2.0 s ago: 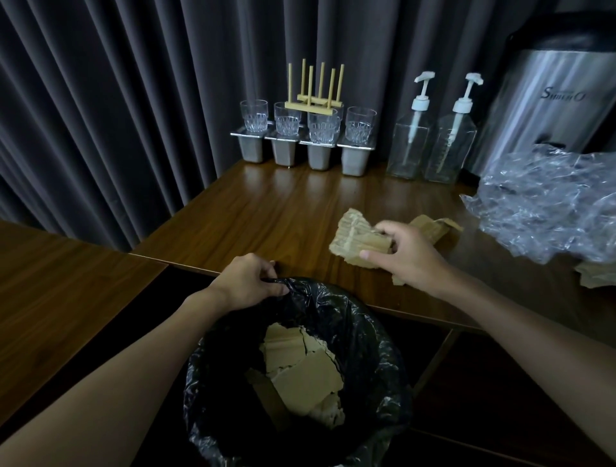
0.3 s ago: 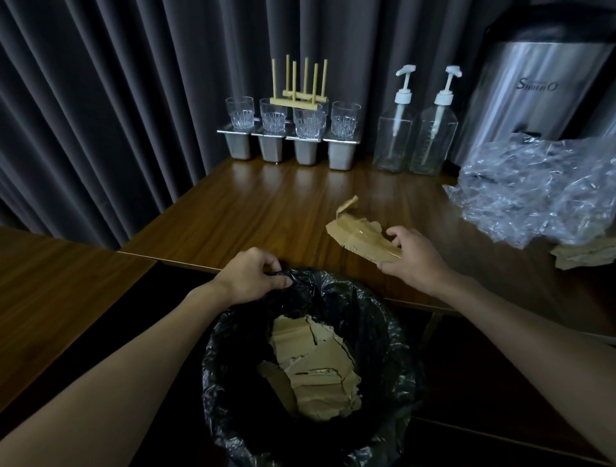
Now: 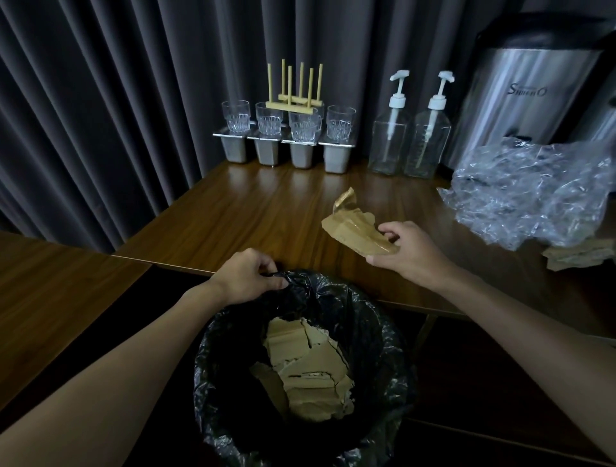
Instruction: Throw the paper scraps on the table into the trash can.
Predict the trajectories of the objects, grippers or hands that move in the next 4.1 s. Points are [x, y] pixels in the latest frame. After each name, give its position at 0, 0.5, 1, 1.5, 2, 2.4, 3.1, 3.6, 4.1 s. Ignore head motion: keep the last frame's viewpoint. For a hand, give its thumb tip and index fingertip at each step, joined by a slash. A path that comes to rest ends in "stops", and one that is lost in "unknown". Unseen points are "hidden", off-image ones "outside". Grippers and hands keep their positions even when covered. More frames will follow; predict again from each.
trash can with black liner: [303, 374] [306, 374] [304, 372] [304, 371] [303, 373] [304, 374] [322, 377] [335, 378] [340, 384]
long taped cardboard scrap: [355, 231] [322, 283] [325, 282] [319, 289] [300, 295] [290, 326] [286, 399] stops
small cardboard scrap: [406, 254] [406, 254] [406, 254] [406, 254] [406, 254] [406, 254] [406, 254] [398, 260] [389, 260]
left hand: [288, 282]/[275, 285] [286, 280]/[272, 282] [286, 281]/[271, 283] [287, 280]/[273, 283] [281, 281]/[272, 282] [284, 281]/[271, 283] [300, 281]/[284, 284] [322, 284]/[306, 285] [327, 284]/[312, 284]
right hand: [366, 257]/[377, 226] [335, 273]/[333, 276] [345, 249]/[364, 224] [333, 262]/[340, 228] [325, 276]/[329, 287] [328, 331]/[330, 330] [375, 261]/[379, 248] [391, 270]/[393, 272] [389, 250]/[389, 240]

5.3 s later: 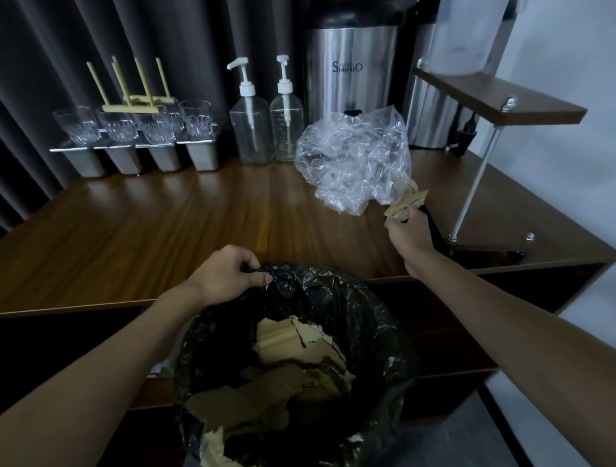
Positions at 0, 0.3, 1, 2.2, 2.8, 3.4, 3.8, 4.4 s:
creased cardboard scrap: [405, 201] [397, 208] [320, 248] [238, 323] stops
crumpled clear plastic wrap: [353, 160] [353, 160] [353, 160] [313, 193] [290, 196] [301, 220] [284, 222] [239, 342]
left hand: [272, 275]/[256, 280] [272, 275]/[255, 280] [270, 276]/[252, 280] [269, 277]/[254, 282] [267, 278]/[252, 282] [267, 279]/[254, 283] [262, 275]/[248, 279] [255, 268]/[241, 275]
right hand: [389, 222]/[390, 216] [401, 224]/[396, 233] [354, 241]/[346, 235] [334, 228]/[368, 173] [277, 207]/[289, 126] [310, 244]/[313, 197] [311, 234]/[304, 176] [281, 354]/[259, 327]

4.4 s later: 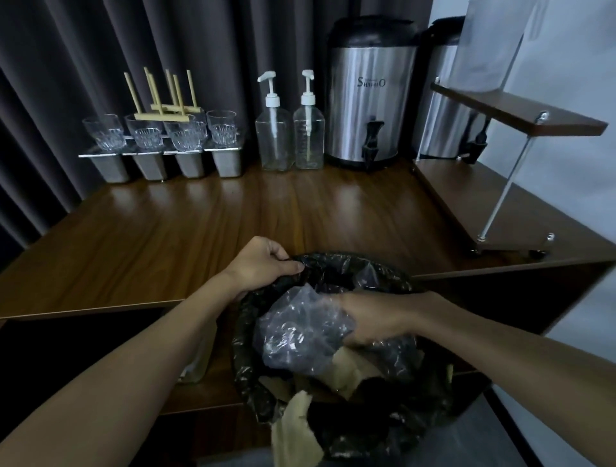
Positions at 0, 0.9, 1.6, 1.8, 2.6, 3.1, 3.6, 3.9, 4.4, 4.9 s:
trash can with black liner: [342, 356] [331, 354] [351, 354] [342, 363] [264, 397] [268, 410] [256, 451] outside outside outside
long taped cardboard scrap: [294, 428] [294, 428] [294, 428] [294, 428] [325, 433] [335, 424] outside stops
crumpled clear plastic wrap: [318, 329] [316, 342] [299, 335] outside stops
left hand: [304, 266]/[291, 273] [295, 263]/[282, 268] [272, 263]/[253, 275] [260, 270]/[240, 283] [172, 300]/[146, 335] [172, 301]/[145, 333] [164, 322]/[132, 359] [154, 374]/[131, 402] outside/[175, 452] outside
right hand: [337, 345]/[312, 321] [318, 357]/[280, 299] [338, 335]/[305, 292] [349, 281]/[336, 256] [309, 407]/[325, 416] [296, 407]/[310, 395] [334, 326]/[336, 278] [324, 357]/[315, 318] [305, 413]/[298, 381] [295, 465]/[294, 441]

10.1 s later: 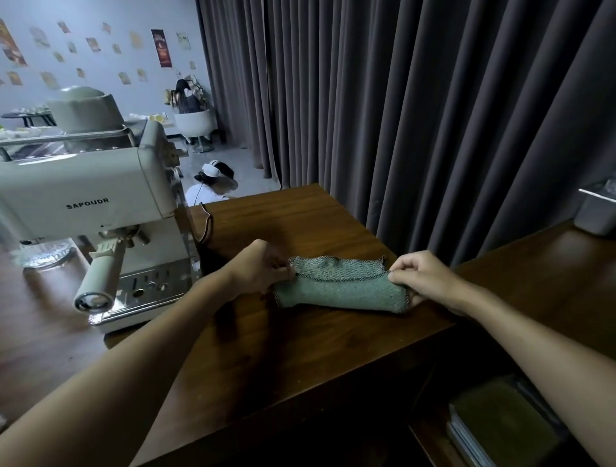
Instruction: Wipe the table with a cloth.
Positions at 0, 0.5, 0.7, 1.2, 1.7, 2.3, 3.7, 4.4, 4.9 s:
green cloth: [342, 286] [338, 274] [344, 274] [340, 273] [314, 281] [305, 281] [347, 268] [349, 277] [335, 289]
left hand: [293, 271]/[283, 280] [295, 258]/[285, 236] [311, 279]/[314, 265] [311, 284]/[315, 265] [312, 276]/[305, 276] [308, 266]/[305, 253] [356, 245]/[354, 227] [346, 268]/[349, 263] [324, 278]/[317, 270]
right hand: [388, 277]/[388, 281] [374, 259]/[380, 249] [372, 265]/[379, 252] [358, 267]/[362, 267] [340, 266]/[340, 259] [336, 257]/[342, 254] [388, 255]/[391, 230] [357, 273]/[366, 265] [329, 309]/[330, 272]

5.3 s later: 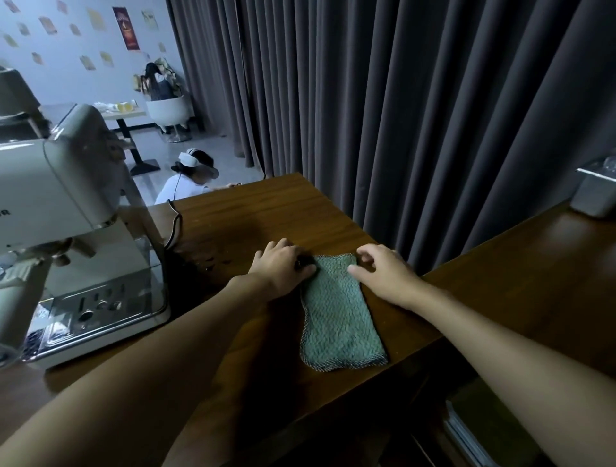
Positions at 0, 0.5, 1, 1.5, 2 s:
green cloth: [338, 313] [338, 312] [342, 332] [344, 340] [304, 338]
left hand: [315, 266]/[307, 252] [312, 254]/[310, 245] [314, 317]/[318, 308] [330, 341]/[334, 313] [291, 360]/[283, 323]
right hand: [346, 262]/[355, 246] [345, 256]/[349, 250] [374, 306]/[370, 301] [360, 336]/[355, 316] [314, 346]/[309, 312]

